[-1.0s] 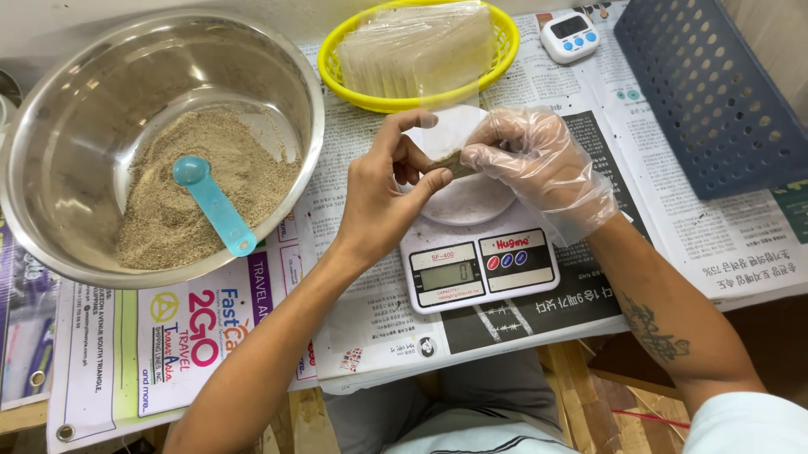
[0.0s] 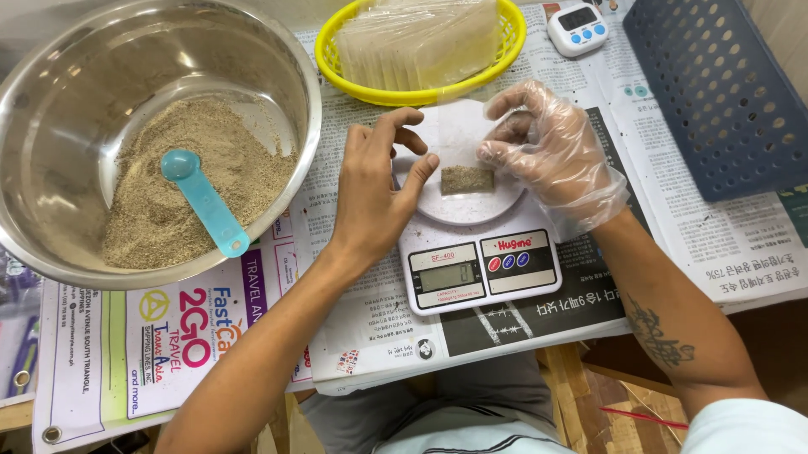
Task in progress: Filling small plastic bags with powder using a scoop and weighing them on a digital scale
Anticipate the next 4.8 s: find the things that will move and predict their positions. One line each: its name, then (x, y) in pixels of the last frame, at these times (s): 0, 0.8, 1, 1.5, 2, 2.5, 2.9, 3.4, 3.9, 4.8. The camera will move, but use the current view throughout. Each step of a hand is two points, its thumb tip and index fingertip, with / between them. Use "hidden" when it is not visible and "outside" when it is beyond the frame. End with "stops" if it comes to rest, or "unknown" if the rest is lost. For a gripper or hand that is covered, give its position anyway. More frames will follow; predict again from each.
small clear plastic bag of powder: (463, 154) (463, 154) (463, 154) (463, 154) (463, 154) (463, 154) (427, 165) (487, 188) outside outside
left hand: (437, 159)/(424, 123) (424, 142)/(412, 121) (417, 140)/(411, 122) (412, 136)/(405, 117) (421, 126)/(395, 98) (457, 140)/(415, 106) (430, 175)/(389, 107) (493, 179)/(503, 114) outside outside
right hand: (478, 152)/(489, 120) (501, 129)/(517, 86) (502, 124)/(518, 86) (501, 123)/(516, 90) (505, 110)/(516, 86) (519, 133)/(531, 109) (537, 170)/(545, 144) (567, 215)/(577, 141) outside outside

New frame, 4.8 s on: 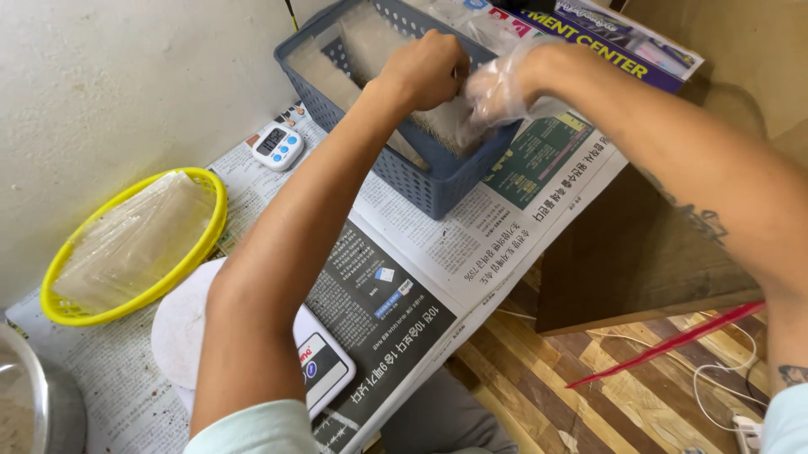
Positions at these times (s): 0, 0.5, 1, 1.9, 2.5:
left hand: (445, 86)/(448, 82) (443, 163)/(437, 144) (433, 171)/(429, 138) (381, 127)/(396, 106) (390, 112)/(366, 84)
right hand: (460, 140)/(477, 113) (465, 156)/(475, 148) (470, 159)/(476, 145) (414, 167)/(414, 165) (417, 160)/(416, 157)

